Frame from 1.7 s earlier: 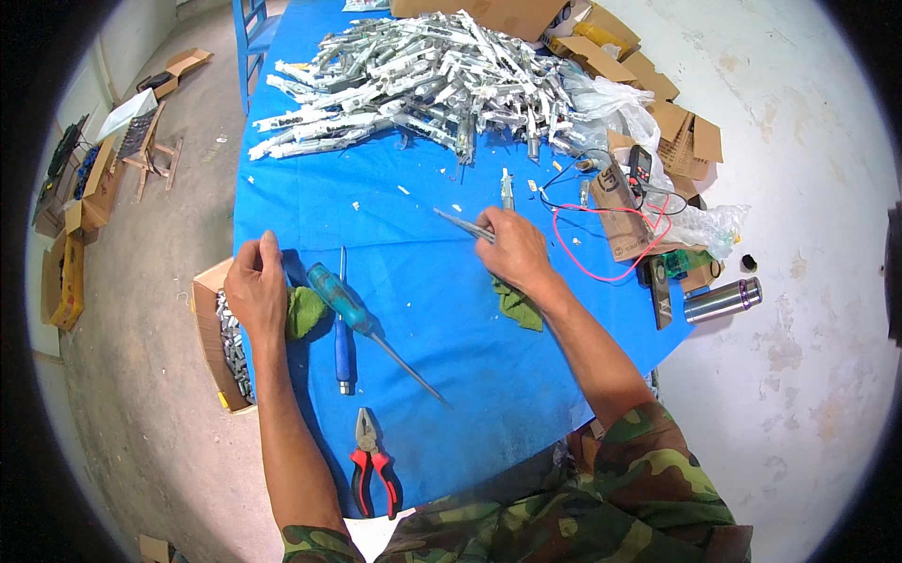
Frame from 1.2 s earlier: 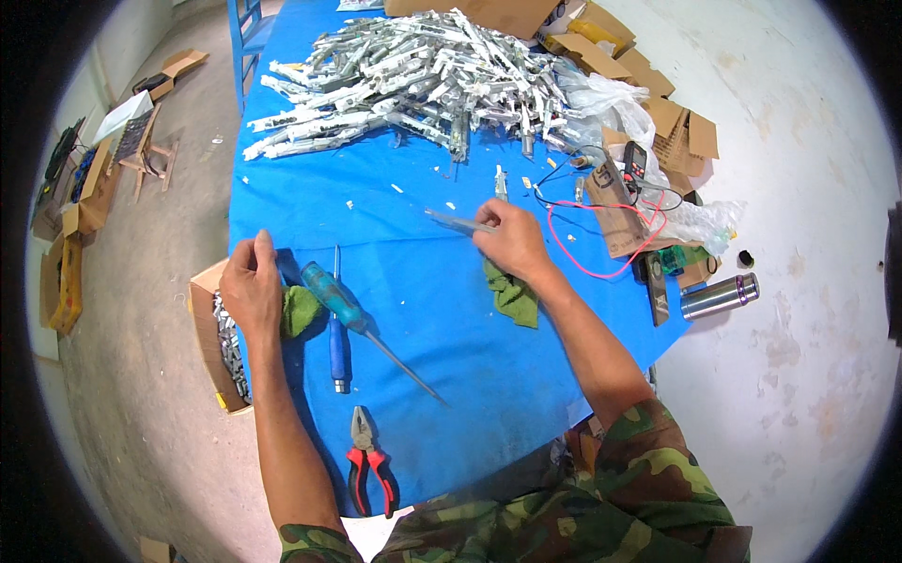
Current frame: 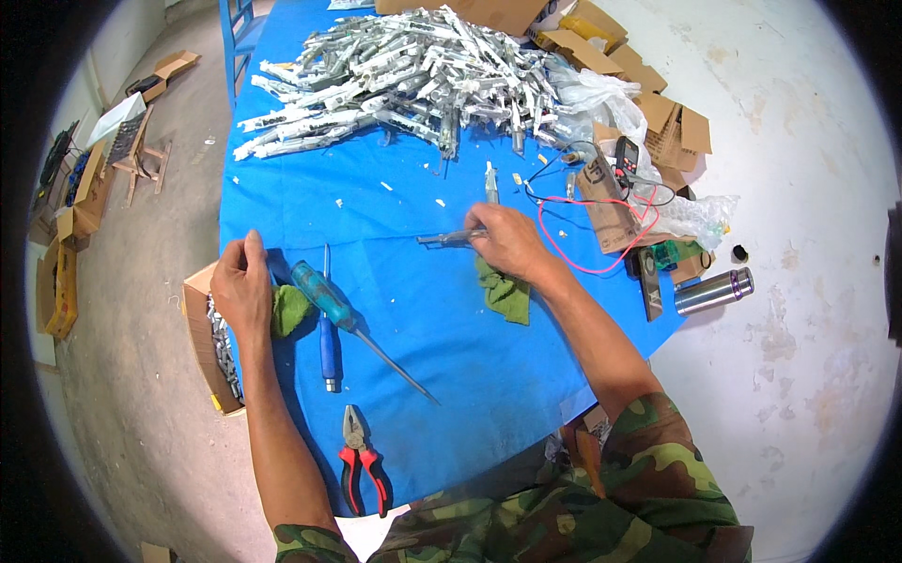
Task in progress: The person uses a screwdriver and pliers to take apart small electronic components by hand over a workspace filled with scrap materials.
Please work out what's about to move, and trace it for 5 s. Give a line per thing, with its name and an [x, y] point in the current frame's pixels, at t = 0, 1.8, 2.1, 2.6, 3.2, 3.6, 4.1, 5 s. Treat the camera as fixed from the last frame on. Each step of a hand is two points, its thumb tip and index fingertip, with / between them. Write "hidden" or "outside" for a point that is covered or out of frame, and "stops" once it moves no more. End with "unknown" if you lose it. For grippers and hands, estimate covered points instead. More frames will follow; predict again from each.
larger green cloth: [503, 291] [503, 291] [503, 291] [492, 272] [619, 356] [660, 411] [586, 339] [474, 369]
left hand: [251, 234]/[254, 250] [220, 234]/[225, 243] [226, 231]/[233, 248] [230, 233]/[235, 251] [224, 228]/[230, 248] [224, 230]/[231, 249] [264, 259]/[261, 252] [484, 405]/[482, 381]
right hand: [475, 238]/[473, 227] [665, 394]/[653, 400] [607, 339]/[607, 328] [494, 291]/[492, 267] [624, 367]/[630, 360] [664, 413]/[668, 411] [592, 355]/[597, 339] [472, 206]/[489, 206]

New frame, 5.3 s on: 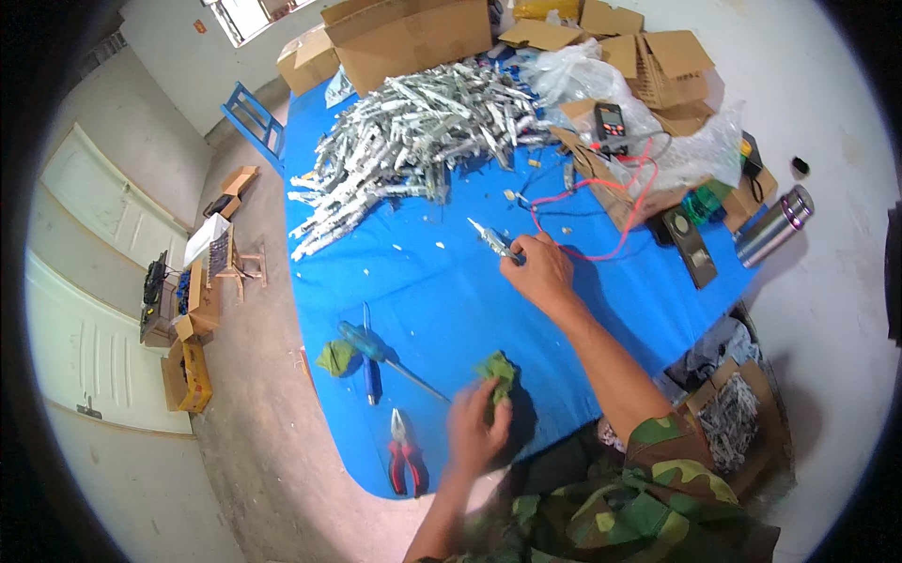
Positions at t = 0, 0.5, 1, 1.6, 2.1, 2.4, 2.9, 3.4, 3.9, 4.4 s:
larger green cloth: [498, 374] [529, 397] [524, 401] [499, 392] [511, 400] [499, 391] [515, 416] [494, 394] [522, 417] [503, 395]
pointed silver metal component: [495, 241] [554, 393] [554, 426] [547, 421] [547, 428] [545, 424] [538, 410] [543, 429] [537, 410] [546, 435]
left hand: [504, 401]/[497, 380] [539, 430]/[536, 415] [547, 426]/[541, 419] [529, 412]/[519, 408] [537, 423]/[527, 418] [528, 404]/[516, 404] [544, 446]/[539, 437] [530, 406]/[516, 401] [549, 449]/[545, 440] [523, 414]/[512, 409]
right hand: [508, 260]/[520, 254] [561, 419]/[571, 406] [553, 445]/[562, 425] [548, 442]/[539, 444] [545, 444]/[538, 454] [546, 447]/[542, 454] [545, 448]/[544, 447] [547, 452]/[543, 446] [549, 452]/[555, 449] [552, 452]/[553, 440]

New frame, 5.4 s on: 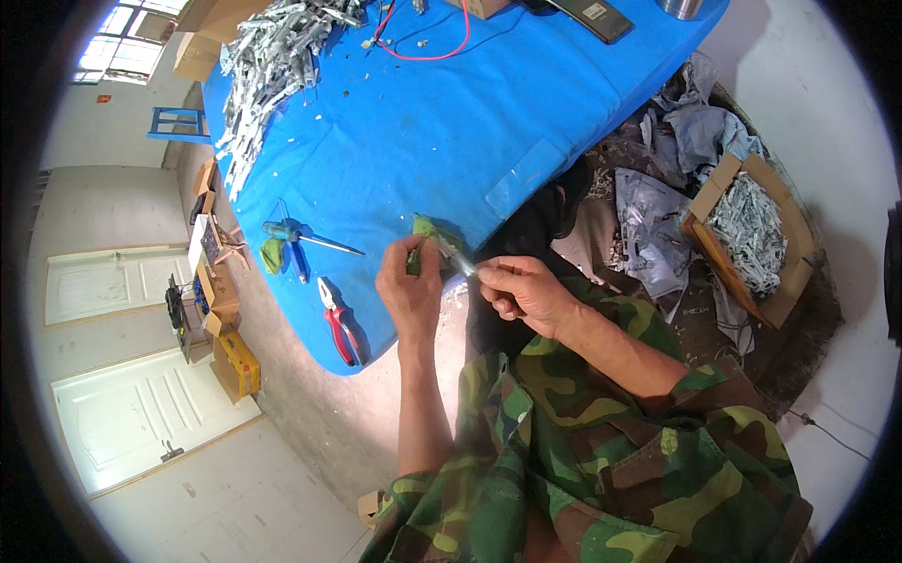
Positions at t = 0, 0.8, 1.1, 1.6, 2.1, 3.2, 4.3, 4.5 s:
larger green cloth: [424, 235] [446, 253] [427, 240] [436, 246] [434, 242] [422, 257] [423, 256] [439, 243]
pointed silver metal component: [455, 256] [431, 234] [455, 259] [460, 263] [460, 265] [452, 252] [453, 258] [471, 267]
left hand: [431, 243]/[422, 243] [462, 275]/[455, 269] [431, 250]/[422, 250] [445, 271]/[435, 267] [440, 251]/[430, 251] [408, 264]/[405, 265] [412, 252]/[405, 252] [455, 267]/[449, 258]
right hand: [483, 271]/[477, 280] [480, 269]/[469, 273] [474, 277]/[467, 275] [473, 277]/[471, 264] [471, 283]/[471, 265] [483, 280]/[493, 286] [492, 287]/[495, 287] [491, 290]/[496, 289]

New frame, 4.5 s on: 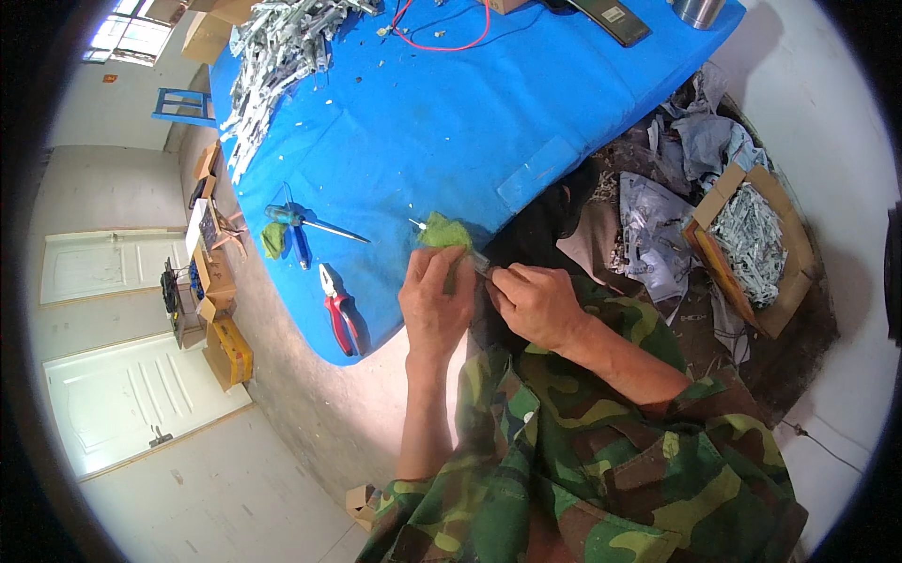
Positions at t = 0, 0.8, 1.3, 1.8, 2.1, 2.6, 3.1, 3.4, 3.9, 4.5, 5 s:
pointed silver metal component: [476, 260] [461, 255] [462, 265] [457, 262] [465, 274] [461, 269] [465, 276] [455, 270] [470, 277] [460, 268] [466, 267]
left hand: [461, 259]/[456, 249] [432, 249]/[425, 241] [434, 253]/[428, 249] [421, 261]/[415, 255] [444, 266]/[441, 258] [426, 248]/[421, 245] [442, 273]/[438, 267] [418, 249]/[413, 247] [453, 276]/[448, 269] [433, 262]/[426, 256] [439, 260]/[434, 251]
right hand: [496, 285]/[501, 283] [477, 270]/[477, 272] [479, 284]/[484, 275] [479, 289]/[482, 268] [479, 294]/[484, 280] [472, 293]/[475, 278] [468, 289]/[469, 280] [468, 291]/[472, 282] [470, 287]/[473, 279] [484, 288]/[477, 271] [488, 281]/[478, 269]

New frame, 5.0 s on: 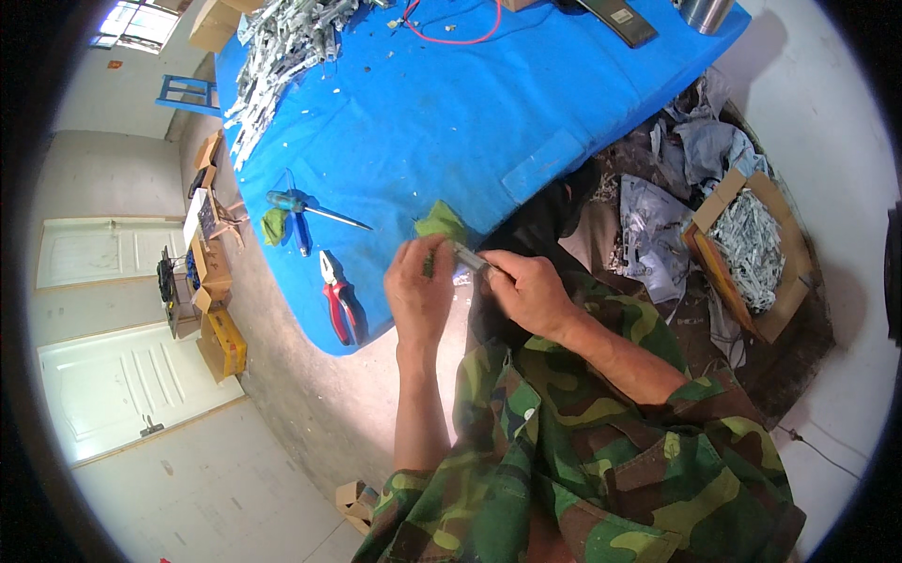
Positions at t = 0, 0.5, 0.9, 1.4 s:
larger green cloth: [441, 224] [456, 234] [442, 222] [466, 236]
pointed silver metal component: [469, 258] [462, 234] [474, 245] [445, 218]
left hand: [443, 249]/[439, 240] [468, 266]/[463, 256] [456, 237]/[450, 230] [486, 270]/[480, 261]

